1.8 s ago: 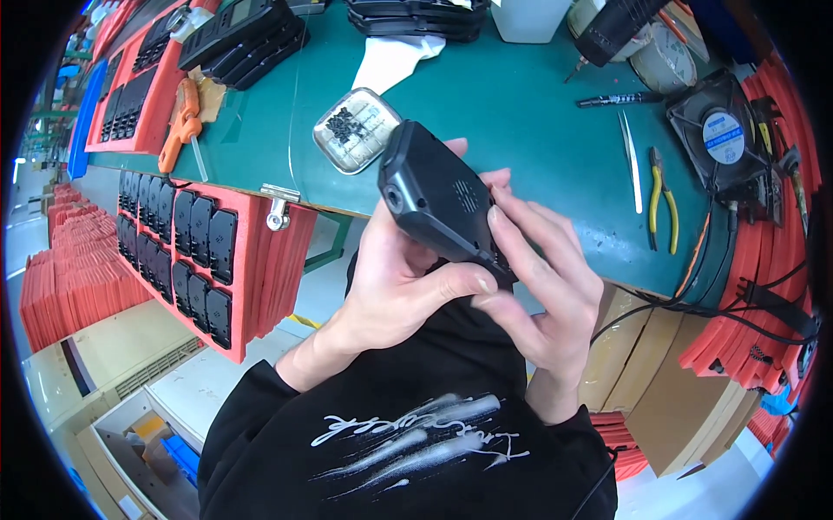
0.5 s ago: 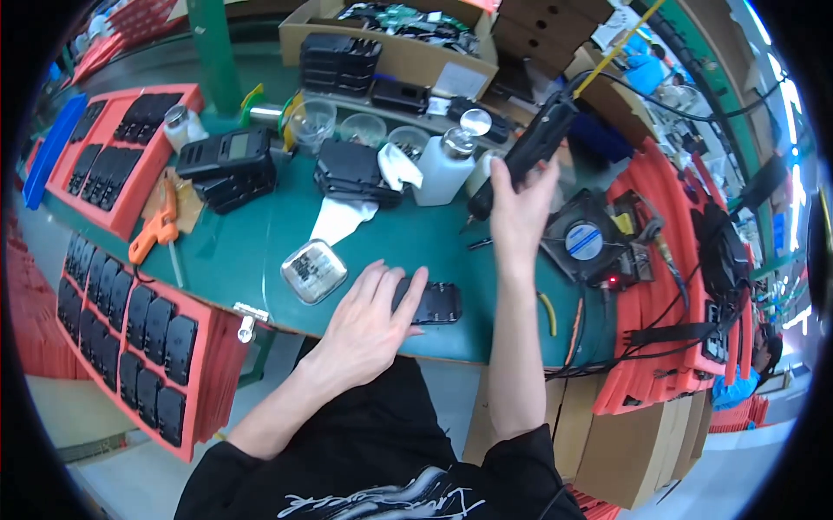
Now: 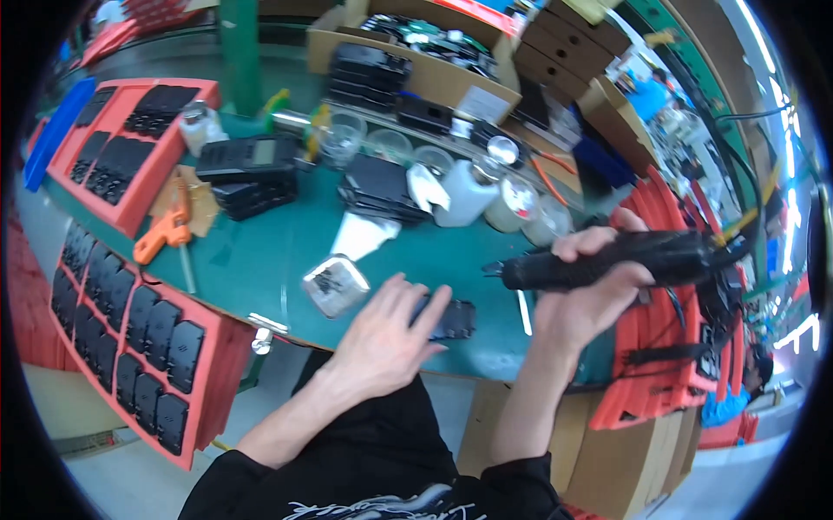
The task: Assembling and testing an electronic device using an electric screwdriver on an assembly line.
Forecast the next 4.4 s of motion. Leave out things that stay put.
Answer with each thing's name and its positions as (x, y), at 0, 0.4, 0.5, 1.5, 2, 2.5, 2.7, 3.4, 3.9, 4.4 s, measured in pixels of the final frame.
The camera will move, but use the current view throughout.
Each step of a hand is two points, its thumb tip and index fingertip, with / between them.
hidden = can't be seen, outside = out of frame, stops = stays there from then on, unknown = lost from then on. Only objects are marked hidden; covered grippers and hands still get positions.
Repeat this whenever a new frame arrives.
black handheld electronic device: (444, 318) (449, 318) (447, 316) (430, 315) (429, 311) (428, 313) (438, 317) (417, 318) stops
black electric screwdriver: (609, 261) (535, 233) (507, 230) (416, 251) (432, 253) (461, 251) (493, 269) (570, 267) (573, 262) (580, 212)
left hand: (435, 347)/(446, 291) (444, 341)/(443, 289) (442, 339)/(440, 287) (431, 343)/(434, 316) (433, 341)/(434, 309) (436, 342)/(437, 305) (433, 338)/(431, 303) (392, 321)/(393, 309) (392, 318)/(391, 308) (390, 312)/(392, 301)
right hand: (648, 279)/(623, 210) (660, 243)/(567, 143) (617, 215)/(534, 134) (438, 222)/(421, 185) (462, 219)/(438, 181) (488, 218)/(471, 189) (559, 239)/(534, 204) (553, 261)/(578, 233) (562, 256)/(581, 233) (592, 203)/(596, 195)

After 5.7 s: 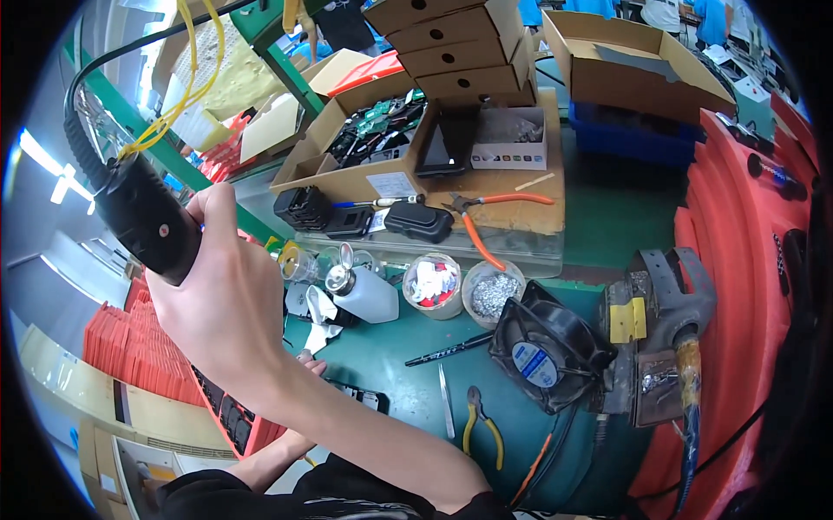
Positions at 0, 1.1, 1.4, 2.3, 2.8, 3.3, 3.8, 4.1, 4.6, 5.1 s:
black handheld electronic device: (357, 398) hidden hidden hidden hidden (338, 399) (348, 401) (348, 400) hidden hidden
black electric screwdriver: (159, 231) (184, 217) (216, 204) (228, 213) (211, 215) (157, 233) (153, 225) (157, 222) (161, 221) (222, 201)
left hand: (342, 400)/(325, 365) (336, 397)/(328, 366) (320, 381)/(314, 356) (325, 390)/(321, 365) (330, 391)/(327, 366) (320, 403)/(305, 372) (330, 396)/(320, 365) (331, 396)/(318, 365) (324, 390)/(320, 367) (330, 386)/(331, 365)
right hand: (165, 254)/(199, 218) (178, 232)/(221, 185) (201, 224)/(241, 178) (228, 234)/(257, 189) (216, 237)/(243, 218) (170, 259)/(195, 232) (167, 266)/(203, 220) (170, 265)/(205, 218) (175, 248)/(228, 188) (221, 231)/(256, 190)

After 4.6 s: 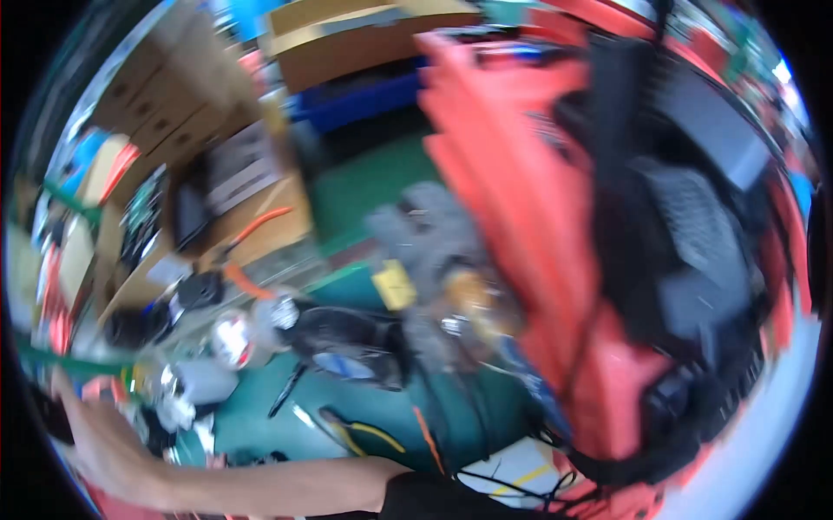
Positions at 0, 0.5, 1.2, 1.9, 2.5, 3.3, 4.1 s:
black electric screwdriver: hidden (70, 369) (66, 349) (66, 353) (64, 355) (143, 427) (216, 489)
right hand: (73, 428)/(68, 355) (85, 395)/(83, 344) (72, 389)/(71, 349) (73, 397)/(71, 358) (72, 394)/(70, 361) (118, 425)/(127, 411) (186, 480)/(171, 461)

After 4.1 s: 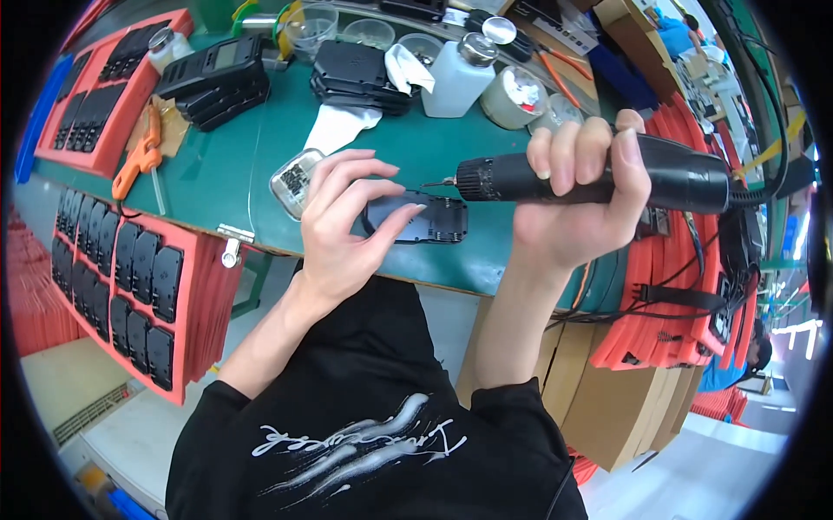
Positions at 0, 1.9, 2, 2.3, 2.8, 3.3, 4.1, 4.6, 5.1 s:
black handheld electronic device: (415, 218) (415, 218) (415, 218) (415, 218) (410, 216) (414, 217) (397, 226) stops
black electric screwdriver: (594, 175) (560, 186) (560, 185) (554, 176) (502, 120) (475, 107) (425, 106) (399, 115) (471, 176)
left hand: (402, 209)/(393, 192) (393, 208)/(363, 146) (393, 208)/(365, 148) (385, 226)/(367, 172) (402, 255)/(403, 203) (404, 246)/(397, 201) (363, 261)/(341, 251) (331, 242)/(311, 238) (333, 227)/(321, 209)
right hand: (632, 140)/(624, 110) (600, 163)/(588, 104) (597, 163)/(585, 103) (578, 147)/(567, 81) (459, 90)/(468, 65) (375, 110)/(407, 78) (384, 81)/(392, 29) (329, 103)/(366, 64) (540, 137)/(524, 64)

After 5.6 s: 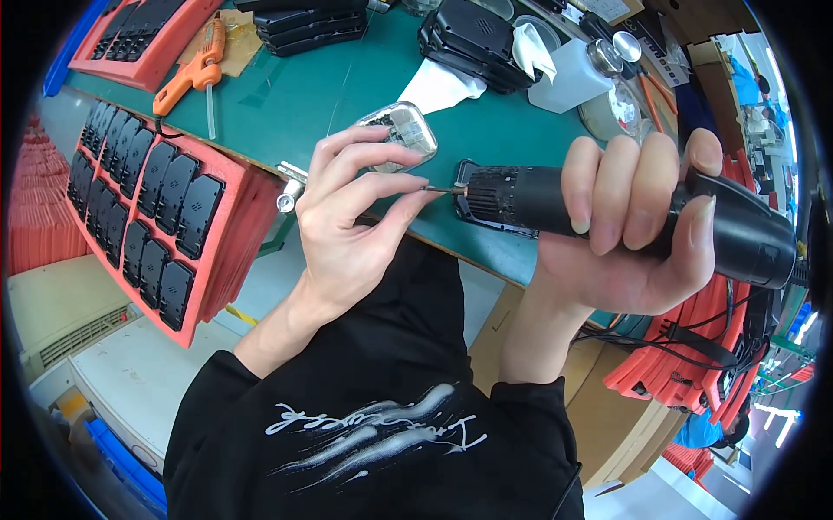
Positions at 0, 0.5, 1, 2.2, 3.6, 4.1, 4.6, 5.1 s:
black handheld electronic device: (497, 214) (497, 214) (497, 214) (485, 196) (495, 203) stops
black electric screwdriver: (631, 208) (634, 218) (647, 231) (615, 225) (599, 164) (606, 167) (614, 178) (624, 183)
left hand: (416, 195)/(420, 183) (422, 199)/(425, 185) (468, 240)/(479, 167) (472, 223)/(490, 170) (403, 165)/(399, 149) (404, 166)/(402, 154) (410, 169)/(407, 160) (416, 171)/(416, 162)

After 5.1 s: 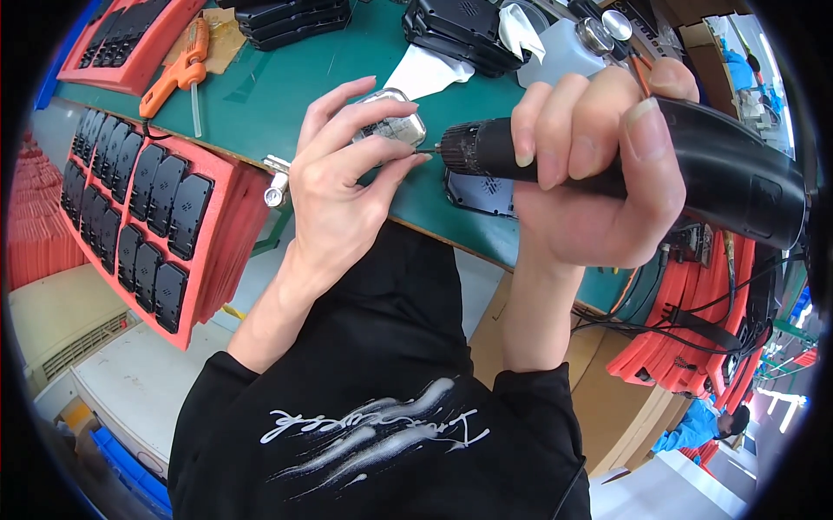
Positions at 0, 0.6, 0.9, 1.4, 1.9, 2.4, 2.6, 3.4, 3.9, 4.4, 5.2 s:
black electric screwdriver: (622, 159) (656, 179) (662, 149) (656, 145) (644, 132) (653, 141) (582, 76) (578, 101) (583, 109) (596, 125) (653, 193)
left hand: (406, 159)/(405, 149) (428, 177)/(419, 124) (479, 214)/(479, 145) (484, 214)/(487, 154) (486, 217)/(486, 156) (483, 223)/(473, 164) (432, 215)/(399, 187) (385, 136)/(380, 121) (396, 143)/(390, 126) (393, 144)/(391, 131) (426, 182)/(423, 124)
right hand: (683, 146)/(682, 53) (697, 164)/(700, 101) (646, 103)/(653, 83) (637, 102)/(648, 61) (600, 82)/(618, 84) (700, 130)/(688, 67) (547, 22)/(572, 4) (620, 65)/(615, 4) (613, 72)/(602, 2) (650, 99)/(632, 13) (689, 183)/(704, 102)

